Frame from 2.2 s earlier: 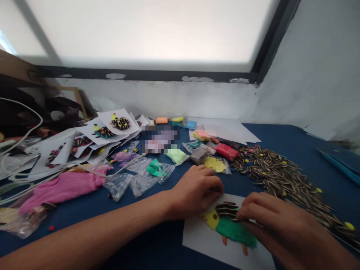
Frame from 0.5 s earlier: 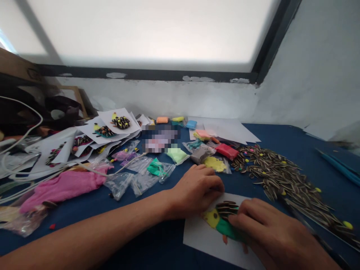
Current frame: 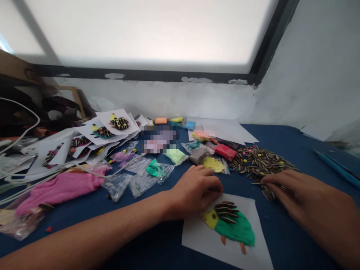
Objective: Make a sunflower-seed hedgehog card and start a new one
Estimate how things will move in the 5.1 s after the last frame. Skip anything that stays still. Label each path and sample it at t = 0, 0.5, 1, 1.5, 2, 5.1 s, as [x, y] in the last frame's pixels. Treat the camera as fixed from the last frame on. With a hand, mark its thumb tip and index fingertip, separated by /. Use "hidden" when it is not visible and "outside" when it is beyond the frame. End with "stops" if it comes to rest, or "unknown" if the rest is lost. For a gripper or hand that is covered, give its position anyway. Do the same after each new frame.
striped sunflower seed: hidden [258, 186] [259, 188] [259, 192] hidden [227, 225]
right hand: [270, 181]/[263, 182] [257, 184]/[261, 193] [270, 183]/[263, 193] [261, 188]/[255, 191] [259, 220]/[237, 198] unknown

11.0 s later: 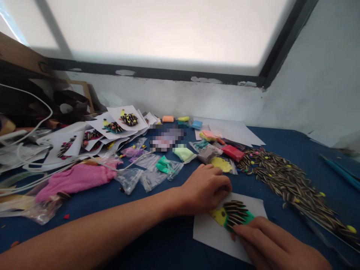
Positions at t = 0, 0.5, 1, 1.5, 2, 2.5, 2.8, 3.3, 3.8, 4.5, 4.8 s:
striped sunflower seed: hidden hidden hidden [267, 185] [258, 191] [250, 208] [245, 213] [239, 211] [235, 212] hidden hidden
left hand: [226, 192]/[228, 193] [227, 192]/[228, 194] [227, 190]/[227, 194] [225, 188]/[223, 193] [224, 184]/[225, 189] [227, 180]/[235, 184] [228, 188]/[238, 184] [235, 195]/[239, 188] [237, 198]/[239, 192] [234, 194]/[238, 189] [236, 199]/[239, 191]

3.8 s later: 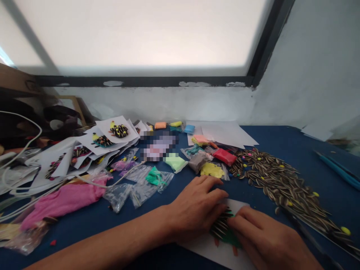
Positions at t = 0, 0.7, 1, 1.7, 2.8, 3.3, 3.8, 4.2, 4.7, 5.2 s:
striped sunflower seed: hidden hidden hidden hidden hidden hidden hidden [264, 192] [247, 187] [240, 214]
left hand: [226, 207]/[229, 200] [222, 203]/[228, 196] [225, 208]/[229, 198] [214, 197]/[220, 200] [217, 202]/[219, 205] [207, 200]/[218, 200] [218, 200]/[221, 199] [221, 195]/[221, 199] [220, 198]/[229, 200] [223, 207]/[234, 208]
right hand: [240, 227]/[231, 235] [250, 209]/[246, 213] [249, 213]/[244, 214] [232, 235]/[215, 218] [240, 221]/[226, 202] [239, 226]/[223, 205] [277, 192]/[267, 192] [267, 191]/[260, 192] [254, 189]/[245, 190] [249, 211]/[241, 220]

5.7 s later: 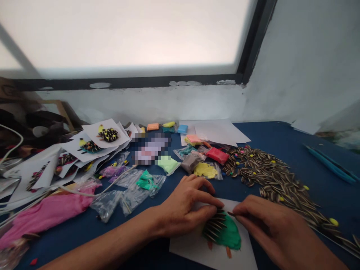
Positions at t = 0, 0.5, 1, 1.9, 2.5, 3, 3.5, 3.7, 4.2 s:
striped sunflower seed: hidden hidden hidden [250, 184] [250, 191] [232, 220] [229, 221] stops
left hand: [216, 209]/[226, 210] [215, 213]/[226, 211] [217, 214]/[226, 212] [218, 203]/[224, 207] [219, 199]/[223, 211] [219, 202]/[220, 213] [220, 202]/[221, 214] [221, 204]/[220, 215] [222, 206]/[222, 214]
right hand: [239, 212]/[233, 221] [237, 214]/[230, 222] [233, 215]/[232, 230] [255, 182]/[248, 184] [253, 191]/[248, 191] [244, 224]/[236, 229] [239, 224]/[234, 229] [237, 222]/[232, 230] [238, 226]/[235, 238]

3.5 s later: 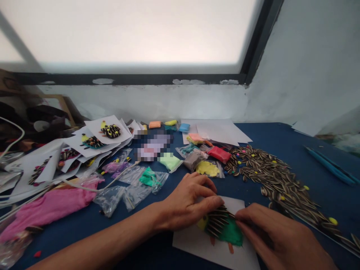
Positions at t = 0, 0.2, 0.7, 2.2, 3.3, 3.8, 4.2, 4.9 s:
striped sunflower seed: hidden hidden hidden [247, 178] [234, 222] [231, 221] [230, 220] [232, 223]
left hand: [224, 199]/[224, 211] [225, 201]/[223, 212] [225, 203]/[225, 212] [225, 201]/[226, 207] [228, 203]/[226, 211] [227, 204]/[224, 213] [227, 206]/[224, 213] [227, 201]/[229, 205]
right hand: [241, 221]/[236, 226] [240, 220]/[234, 227] [241, 223]/[237, 235] [250, 180]/[246, 180] [247, 227]/[237, 227] [242, 226]/[231, 228] [245, 228]/[235, 234] [254, 180]/[252, 183]

